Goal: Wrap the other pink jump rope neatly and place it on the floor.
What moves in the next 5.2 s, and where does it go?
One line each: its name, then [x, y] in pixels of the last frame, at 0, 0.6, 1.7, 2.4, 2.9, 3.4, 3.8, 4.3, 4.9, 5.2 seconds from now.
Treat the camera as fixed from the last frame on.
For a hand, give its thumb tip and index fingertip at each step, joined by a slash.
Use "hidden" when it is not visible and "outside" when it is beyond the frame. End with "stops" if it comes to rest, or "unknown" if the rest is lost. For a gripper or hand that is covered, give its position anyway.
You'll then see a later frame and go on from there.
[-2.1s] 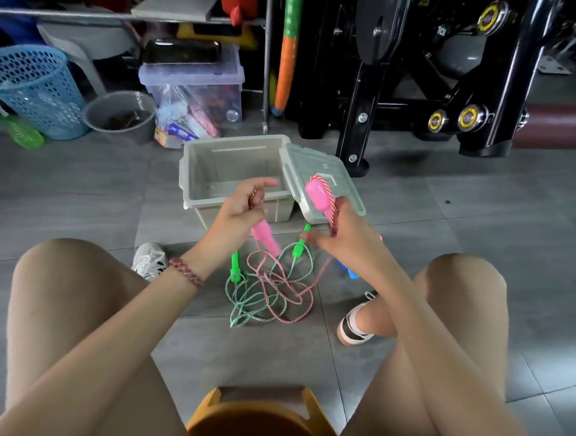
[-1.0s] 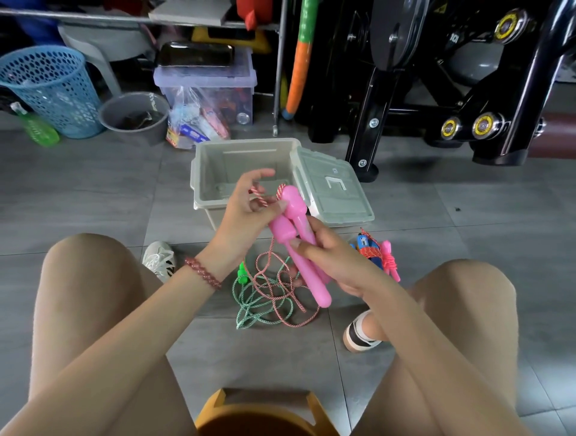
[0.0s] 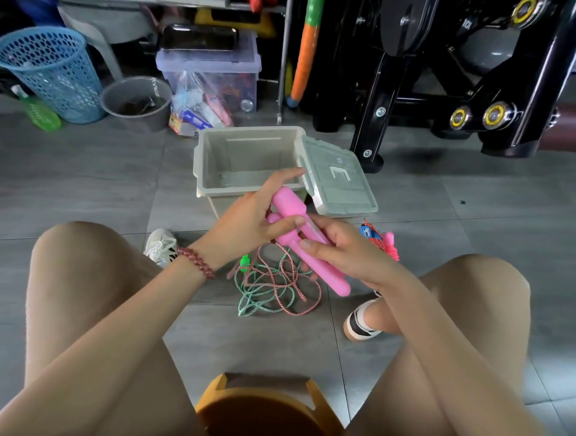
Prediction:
pink jump rope with red-and-white striped cord: [300, 232] [301, 228] [299, 227] [318, 203] [320, 205] [304, 249] [304, 267] [298, 272] [343, 193] [348, 188]
left hand: [305, 218]/[306, 169] [298, 206]/[306, 184] [296, 205]/[304, 184] [294, 219]/[284, 227] [303, 242]/[297, 230] [299, 243]/[290, 232] [296, 262]/[306, 258] [305, 251]/[296, 242] [302, 214]/[292, 223] [297, 206]/[296, 227]
right hand: [298, 242]/[287, 221] [303, 242]/[296, 196] [301, 256]/[303, 214] [320, 227]/[331, 192] [331, 226]/[331, 200] [322, 250]/[304, 223] [318, 272]/[309, 254] [317, 285]/[294, 231] [343, 217]/[350, 183] [349, 205]/[362, 185]

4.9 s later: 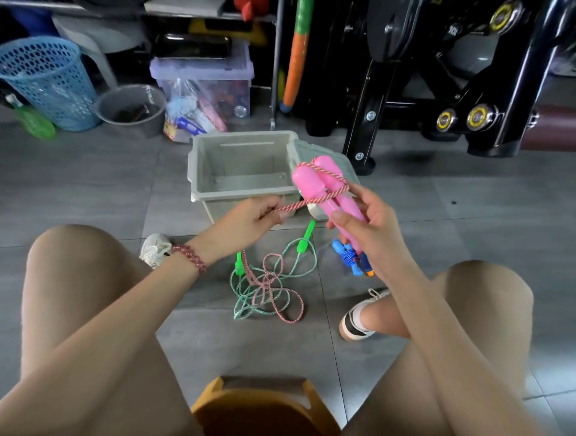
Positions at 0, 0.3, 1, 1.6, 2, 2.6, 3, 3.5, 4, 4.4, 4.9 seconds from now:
pink jump rope with red-and-white striped cord: [330, 193] [335, 189] [332, 187] [344, 187] [291, 253] [319, 209] [347, 196] [329, 191] [357, 181] [311, 207] [273, 272]
left hand: [292, 214]/[282, 223] [287, 207]/[285, 227] [290, 206]/[276, 216] [304, 226]/[279, 225] [302, 227]/[288, 218] [286, 218]/[280, 228] [284, 224]/[276, 238] [290, 219]/[267, 235] [281, 204]/[261, 216] [299, 202]/[283, 219] [287, 196]/[259, 197]
right hand: [331, 216]/[337, 184] [337, 205]/[350, 185] [339, 203]/[350, 189] [349, 198]/[356, 191] [306, 259]/[303, 241] [322, 229]/[319, 188] [349, 215]/[351, 194] [341, 209]/[351, 204] [373, 202]/[378, 195] [335, 222]/[330, 213] [293, 280]/[289, 252]

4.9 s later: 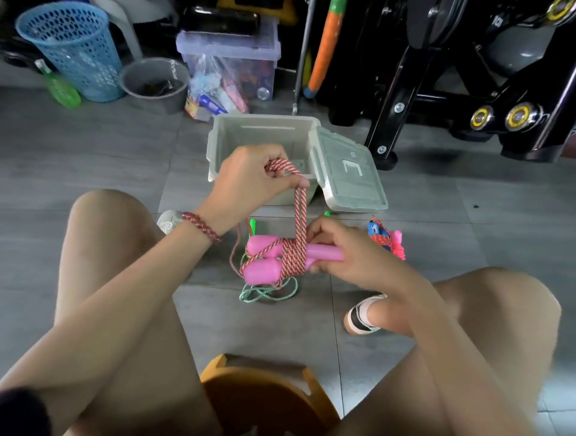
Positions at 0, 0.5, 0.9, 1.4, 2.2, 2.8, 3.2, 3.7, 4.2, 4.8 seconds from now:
pink jump rope with red-and-white striped cord: [290, 258] [316, 240] [403, 168] [362, 179] [360, 187] [336, 190] [299, 239] [294, 253] [368, 183] [367, 172]
left hand: [311, 181]/[283, 180] [312, 187]/[280, 195] [299, 193]/[293, 201] [306, 191]/[277, 210] [278, 197]/[278, 212] [318, 224]/[279, 223] [316, 207]/[287, 200] [310, 203]/[278, 197] [295, 188]/[297, 199] [307, 197]/[293, 193]
right hand: [309, 268]/[308, 240] [334, 256]/[325, 217] [402, 189]/[408, 175] [367, 195]/[382, 181] [367, 200]/[386, 196] [351, 208]/[360, 201] [317, 245]/[315, 233] [317, 265]/[306, 227] [376, 206]/[378, 163] [374, 188]/[370, 182]

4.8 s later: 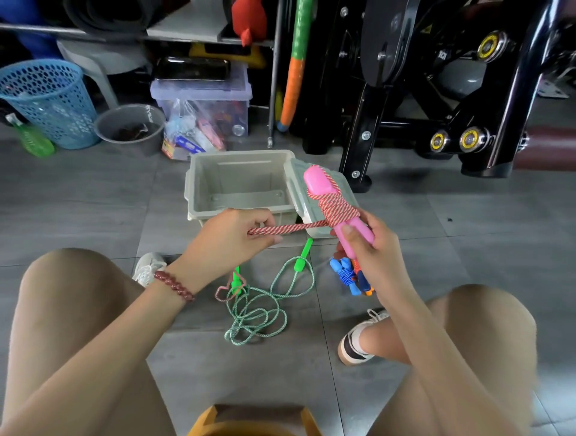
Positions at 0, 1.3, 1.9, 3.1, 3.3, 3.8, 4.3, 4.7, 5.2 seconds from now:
pink jump rope with red-and-white striped cord: [336, 208] [308, 214] [301, 212] [346, 194] [339, 205] [315, 209] [284, 264] [273, 305] [335, 204]
left hand: [282, 236]/[268, 233] [285, 243]/[253, 248] [296, 250]/[264, 255] [277, 235]/[276, 236] [274, 225]/[258, 244] [296, 245]/[278, 271] [291, 250]/[267, 249] [289, 256]/[272, 250] [275, 228]/[272, 236]
right hand: [345, 222]/[340, 217] [318, 233]/[335, 225] [316, 227]/[326, 225] [353, 222]/[355, 198] [356, 226]/[359, 196] [336, 226]/[339, 195] [313, 262]/[293, 237] [311, 294]/[299, 286] [351, 227]/[352, 221]

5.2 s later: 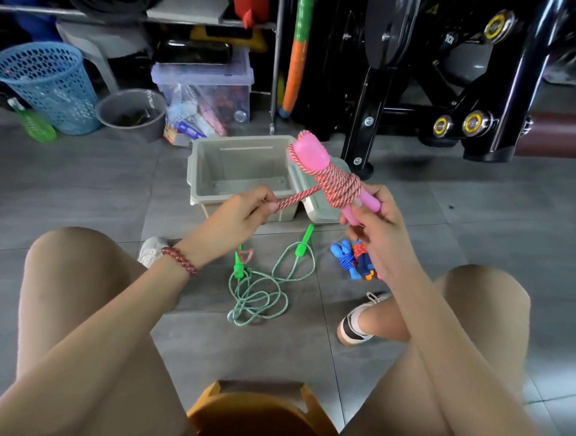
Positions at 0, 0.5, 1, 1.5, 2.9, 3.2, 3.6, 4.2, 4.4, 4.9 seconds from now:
pink jump rope with red-and-white striped cord: [335, 182] [334, 182] [335, 190] [285, 265] [296, 184] [281, 188] [299, 195] [294, 193] [292, 183] [296, 189]
left hand: [276, 205]/[274, 213] [295, 235]/[277, 233] [294, 213]/[276, 234] [287, 211]/[245, 211] [295, 201]/[286, 217] [293, 193]/[280, 220] [302, 213]/[304, 206] [305, 204]/[293, 215] [292, 193]/[287, 204] [301, 199]/[273, 205]
right hand: [351, 204]/[352, 199] [361, 202]/[359, 192] [367, 203]/[360, 187] [311, 256]/[302, 249] [328, 206]/[325, 206] [301, 221]/[296, 213] [296, 222]/[305, 181] [295, 221]/[317, 189] [300, 215]/[314, 192] [305, 216]/[303, 179]

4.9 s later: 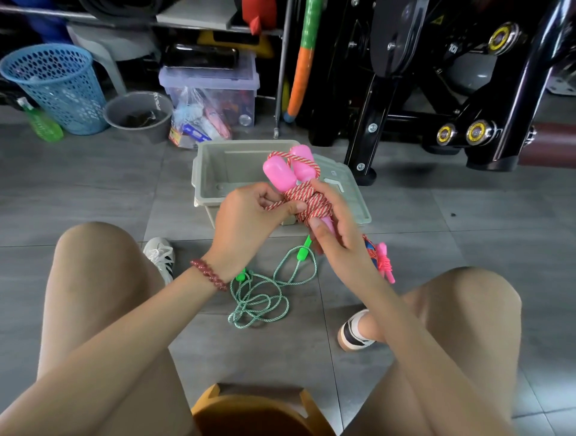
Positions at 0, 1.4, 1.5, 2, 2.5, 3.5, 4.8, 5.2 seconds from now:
pink jump rope with red-and-white striped cord: [302, 193] [295, 252] [300, 239] [318, 227] [313, 246] [304, 227] [303, 205] [303, 196]
left hand: [307, 203]/[280, 209] [301, 262]/[295, 234] [306, 254]/[296, 221] [302, 250]/[312, 222] [307, 251]/[296, 244] [306, 228]/[294, 226] [307, 208]/[295, 194] [293, 182]/[291, 173]
right hand: [311, 220]/[310, 184] [304, 265]/[298, 237] [310, 255]/[308, 223] [327, 230]/[336, 203] [323, 245]/[328, 223] [322, 213]/[320, 208] [319, 222]/[309, 191] [316, 214]/[305, 178]

